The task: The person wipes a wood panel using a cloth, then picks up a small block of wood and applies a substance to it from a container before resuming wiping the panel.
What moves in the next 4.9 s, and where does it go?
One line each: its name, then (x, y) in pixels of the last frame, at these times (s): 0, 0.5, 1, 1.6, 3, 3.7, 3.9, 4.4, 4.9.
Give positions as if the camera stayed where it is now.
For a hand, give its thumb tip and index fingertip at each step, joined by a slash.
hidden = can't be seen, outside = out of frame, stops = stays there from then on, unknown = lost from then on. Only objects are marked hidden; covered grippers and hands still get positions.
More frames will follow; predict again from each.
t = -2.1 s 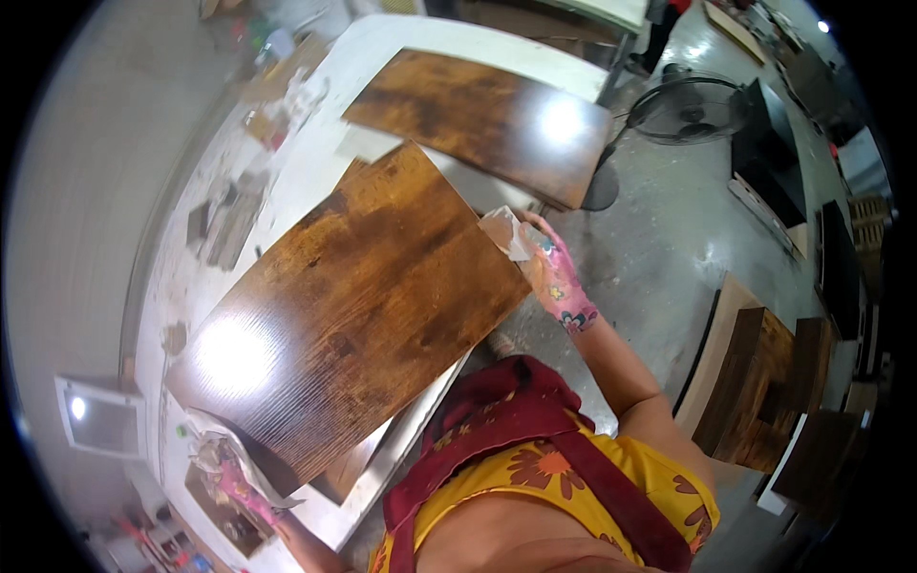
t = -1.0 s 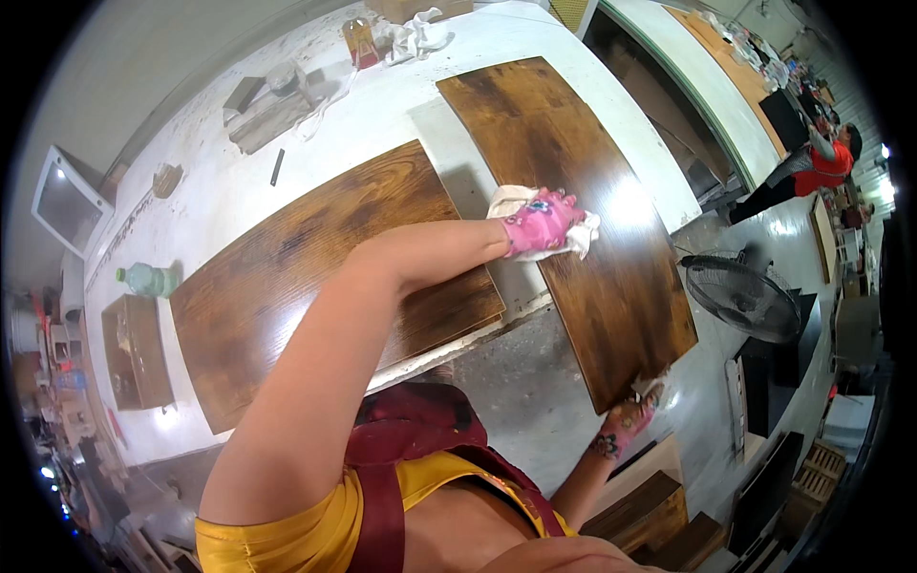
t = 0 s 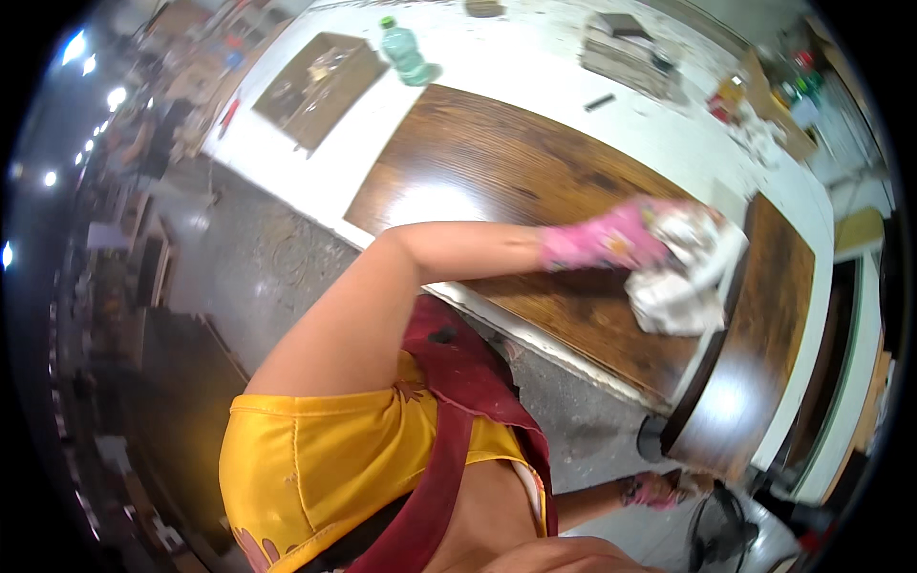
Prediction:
white cloth: (685, 272) (374, 145) (340, 145) (298, 146) stops
flat scraper card with brown putty: (696, 483) (637, 229) (304, 121) (269, 133) (259, 135) (275, 133) (279, 134) (265, 130) (277, 131)
brown-stained plastic jar: hidden (286, 108) (286, 108) (286, 108) (270, 107) (343, 91) (323, 90) (320, 82) (320, 82)
narrow metal spatula: hidden hidden (314, 68) (314, 68) (314, 68) (314, 68) (314, 68) (338, 64) (290, 102)
left hand: (673, 264)/(711, 215) (376, 148)/(369, 122) (299, 142)/(297, 116) (275, 149)/(259, 125) (258, 149)/(252, 132) (275, 148)/(267, 131) (279, 149)/(271, 132) (252, 143)/(273, 131) (278, 147)/(268, 133)
right hand: (690, 478)/(700, 482) (640, 259)/(656, 221) (310, 117)/(318, 115) (276, 107)/(275, 87) (283, 106)/(288, 79) (370, 86)/(378, 60) (354, 73)/(356, 51) (352, 62)/(362, 59) (305, 101)/(305, 100)

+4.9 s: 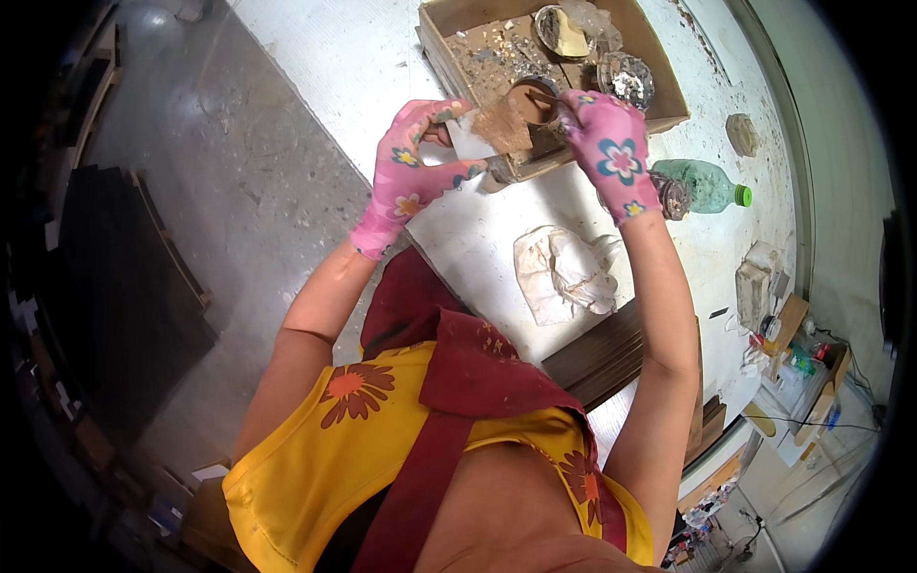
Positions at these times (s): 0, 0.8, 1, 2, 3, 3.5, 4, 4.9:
flat scraper card with brown putty: (489, 130) (484, 129) (485, 113) (504, 101) (510, 107) (514, 112) (521, 117) (513, 115)
narrow metal spatula: (549, 97) (550, 113) (556, 107) (550, 112) (554, 128) (594, 125) (577, 134) (557, 150)
left hand: (475, 166)/(459, 108) (474, 164)/(460, 107) (479, 151)/(461, 92) (508, 139)/(490, 79) (507, 140)/(492, 80) (505, 147)/(495, 89) stops
right hand: (570, 118)/(566, 110) (571, 107)/(568, 104) (581, 116)/(578, 110) (569, 138)/(563, 133) (573, 157)/(571, 142) (602, 156)/(597, 141) (591, 161)/(586, 148) (588, 177)/(579, 159)

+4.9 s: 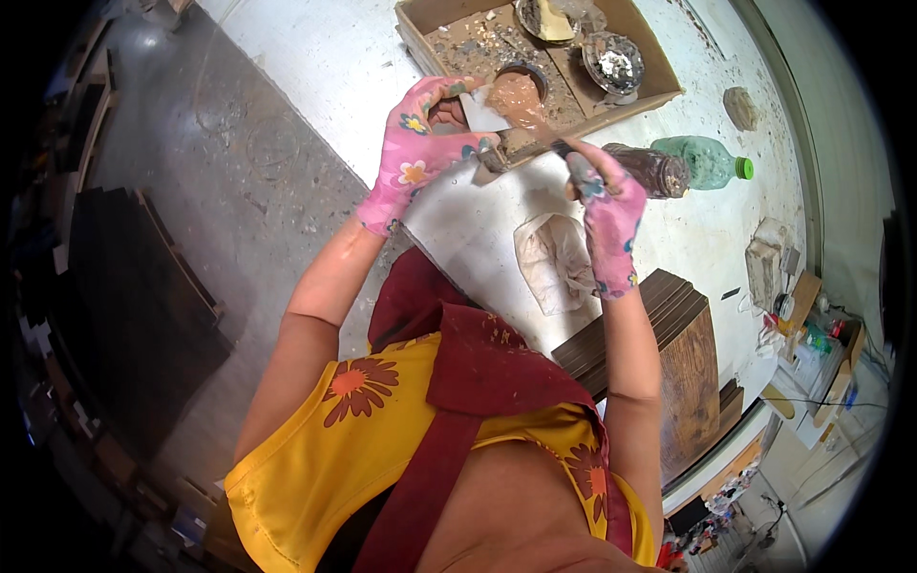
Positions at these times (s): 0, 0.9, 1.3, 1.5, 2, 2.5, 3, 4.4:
flat scraper card with brown putty: (499, 103) (482, 96) (479, 97) (475, 97) (489, 92) (503, 98) (515, 120) (486, 113)
narrow metal spatula: (545, 133) (548, 95) (565, 101) (572, 104) (549, 118) (567, 102) (545, 106) (526, 118)
left hand: (492, 138)/(478, 82) (479, 126)/(457, 74) (476, 130)/(454, 81) (472, 126)/(448, 75) (482, 128)/(458, 82) (489, 114)/(473, 92) (489, 121)/(487, 133) (487, 149)/(465, 96)
right hand: (580, 159)/(570, 142) (572, 111)/(571, 109) (592, 110)/(578, 101) (608, 114)/(591, 105) (564, 132)/(561, 117) (586, 133)/(582, 116) (562, 147)/(563, 114) (556, 139)/(546, 125)

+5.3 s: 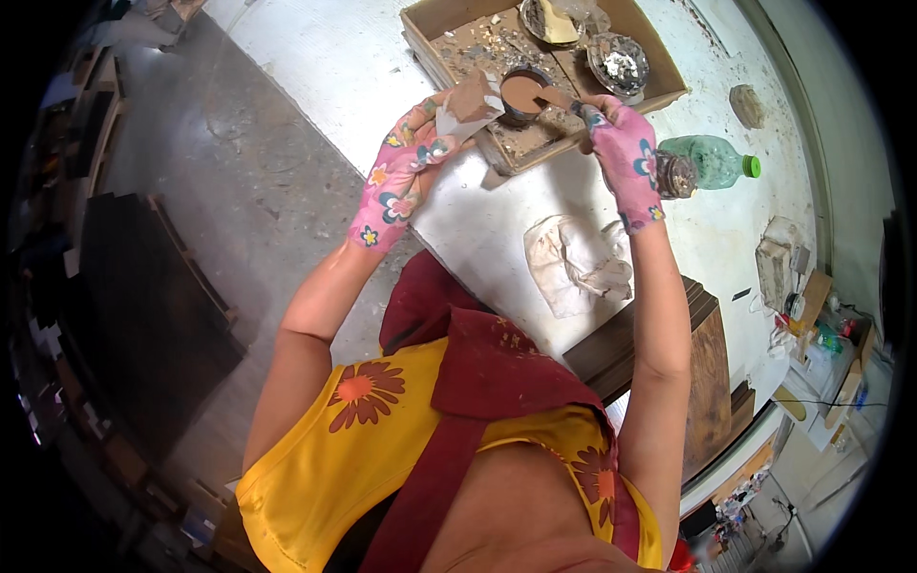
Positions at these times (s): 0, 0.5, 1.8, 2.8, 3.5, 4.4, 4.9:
white cloth: (575, 264) (575, 264) (575, 264) (575, 264) (605, 284) (660, 469) (694, 374)
flat scraper card with brown putty: (470, 105) (463, 111) (442, 119) (583, 241) (687, 439) (696, 453) (681, 475)
brown-stained plastic jar: (668, 176) (668, 176) (674, 190) (546, 86) (546, 86) (546, 86) hidden
narrow metal spatula: (563, 102) (647, 72) (615, 64) (615, 64) hidden hidden hidden
left hand: (454, 138)/(455, 91) (451, 142)/(452, 100) (427, 152)/(429, 115) (555, 281)/(576, 217) (580, 280)/(603, 271) (632, 448)/(660, 454) (702, 338)/(725, 326)
right hand: (588, 109)/(581, 107) (671, 88)/(665, 81) (695, 192)/(728, 156) (567, 276)/(593, 225) (683, 460)/(695, 423) (690, 465)/(699, 446) (676, 479)/(681, 476)

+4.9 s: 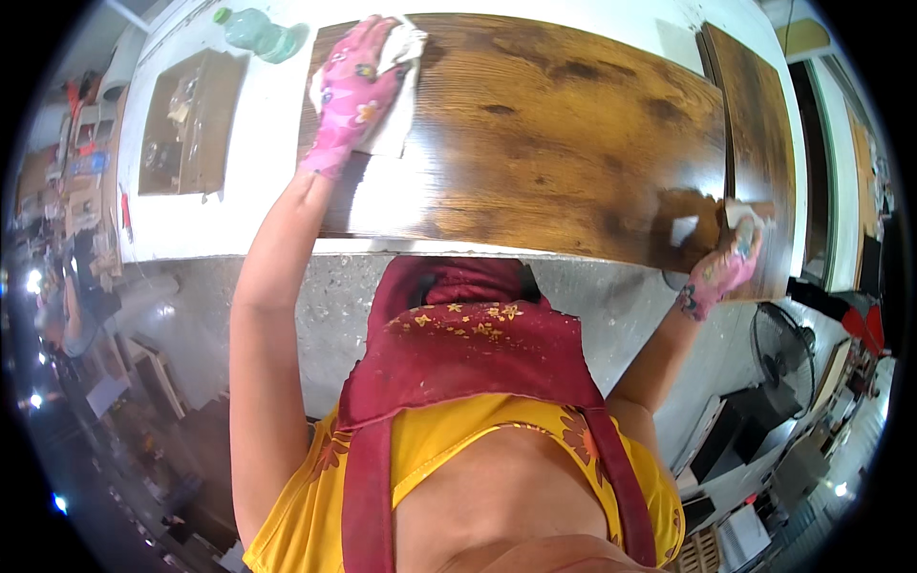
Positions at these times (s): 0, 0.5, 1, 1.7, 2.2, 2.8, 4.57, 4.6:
white cloth: (384, 89) (566, 246) (651, 140) (546, 151) (484, 178) (522, 177) (330, 139) (327, 157)
flat scraper card with brown putty: (748, 215) (739, 205) (755, 217) (654, 125) (308, 209) (310, 122) (428, 2) (427, 2)
left hand: (401, 59)/(392, 23) (541, 225)/(574, 193) (676, 133)/(703, 118) (565, 135)/(581, 87) (453, 212)/(468, 178) (548, 119)/(545, 74) (332, 174)/(320, 111) (331, 196)/(317, 130)
right hand: (743, 225)/(753, 218) (735, 212)/(734, 202) (758, 232)/(753, 210) (645, 127)/(651, 81) (322, 216)/(301, 180) (318, 129)/(315, 98) (439, 7)/outside (439, 7)/outside

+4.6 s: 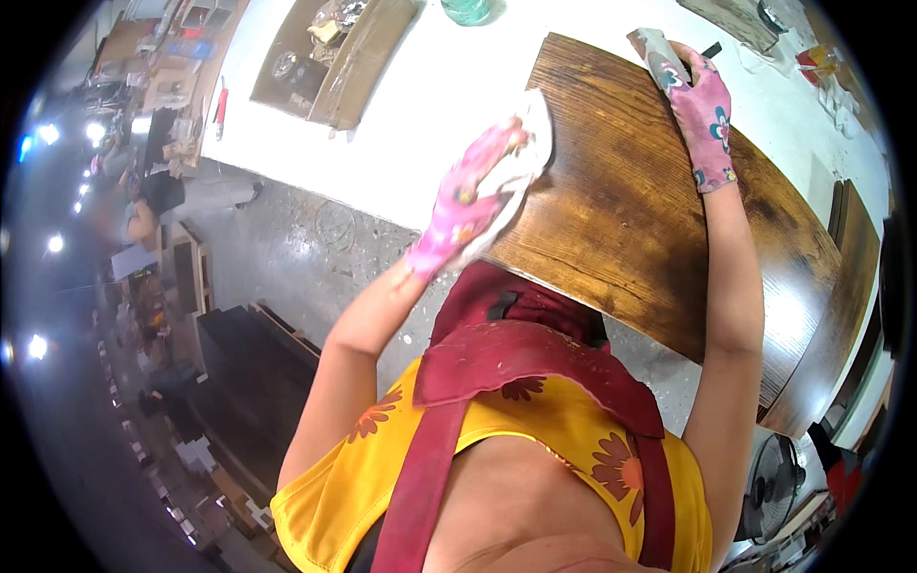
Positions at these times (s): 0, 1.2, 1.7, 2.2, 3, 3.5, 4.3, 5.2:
dark wood-grain panel: (655, 215) (655, 215) (655, 215) (655, 215) (655, 215) (655, 215) (686, 235) (657, 230)
white cloth: (516, 165) (525, 105) (438, 202) (592, 182) (614, 186) (569, 88) (831, 239) (499, 75)
flat scraper card with brown putty: (651, 49) (645, 47) (681, 43) (585, 28) (832, 240) (840, 286) (845, 269) (843, 276)
left hand: (503, 204)/(514, 131) (533, 95)/(525, 49) (453, 228)/(452, 184) (592, 219)/(652, 193) (589, 209)/(636, 183) (570, 89)/(577, 60) (823, 244)/(835, 231) (490, 91)/(515, 59)
right hand: (662, 62)/(670, 43) (660, 61)/(665, 37) (695, 76)/(694, 45) (587, 40)/(606, 19) (829, 235)/(842, 252) (837, 298)/(842, 295) (839, 283)/(843, 281) (838, 284)/(845, 282)

